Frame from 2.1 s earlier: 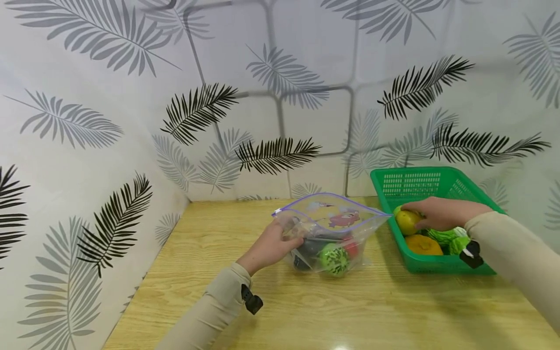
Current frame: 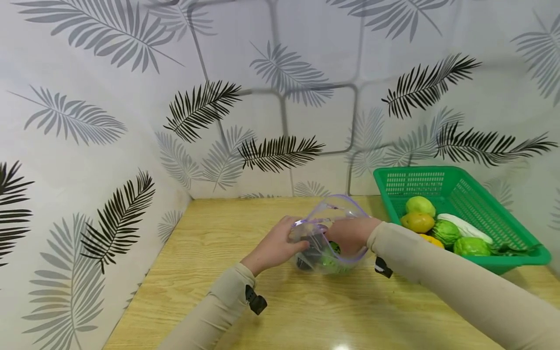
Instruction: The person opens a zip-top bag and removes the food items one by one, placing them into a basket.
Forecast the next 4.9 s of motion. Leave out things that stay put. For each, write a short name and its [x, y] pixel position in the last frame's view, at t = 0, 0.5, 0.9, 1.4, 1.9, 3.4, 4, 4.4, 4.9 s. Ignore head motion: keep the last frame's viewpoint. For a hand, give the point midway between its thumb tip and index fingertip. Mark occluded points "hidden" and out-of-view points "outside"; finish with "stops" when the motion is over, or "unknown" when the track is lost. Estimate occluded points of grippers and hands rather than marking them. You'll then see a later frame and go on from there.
green fruit with dark spots: [333, 257] [331, 254] [333, 232] [368, 187] [407, 196] [403, 202] stops
red apple: [353, 247] [353, 247] [353, 247] [353, 247] [353, 247] [353, 247] [345, 240] [346, 233] [348, 224]
right hand: [337, 243] [332, 243] [331, 228] [367, 187] [397, 191] [340, 223] [341, 233] [338, 233] [336, 232]

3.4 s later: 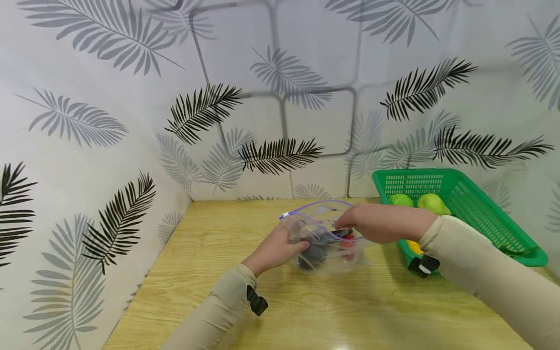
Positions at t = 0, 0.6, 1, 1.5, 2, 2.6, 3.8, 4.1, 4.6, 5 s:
red apple: [348, 246] [344, 241] [345, 235] [346, 226] [348, 214] [403, 197] [400, 209] stops
right hand: [339, 225] [340, 234] [337, 234] [335, 233] [343, 214] [393, 194] [375, 199] [351, 215] [327, 232] [327, 235]

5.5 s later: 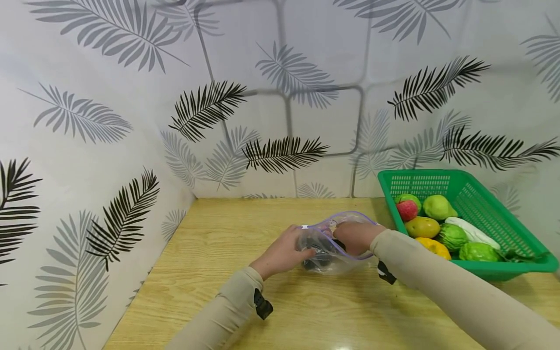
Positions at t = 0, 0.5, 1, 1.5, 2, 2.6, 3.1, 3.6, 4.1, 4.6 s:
long purple eggplant: [336, 244] [333, 237] [337, 229] [401, 206] [452, 203] [450, 220] stops
right hand: [339, 240] [334, 237] [343, 219] [408, 194] [457, 193] [456, 210] [384, 215] [335, 232] [327, 246] [325, 255]

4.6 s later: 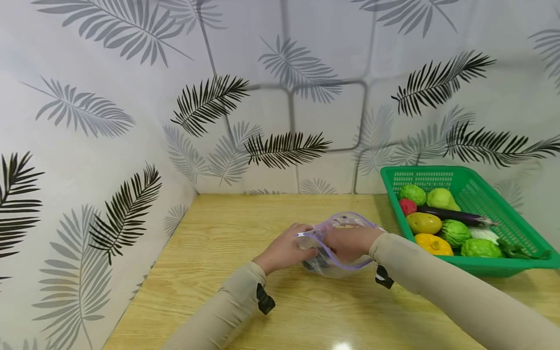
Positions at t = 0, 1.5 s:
dark avocado: [320, 260] [455, 247]
right hand: [327, 251] [450, 239]

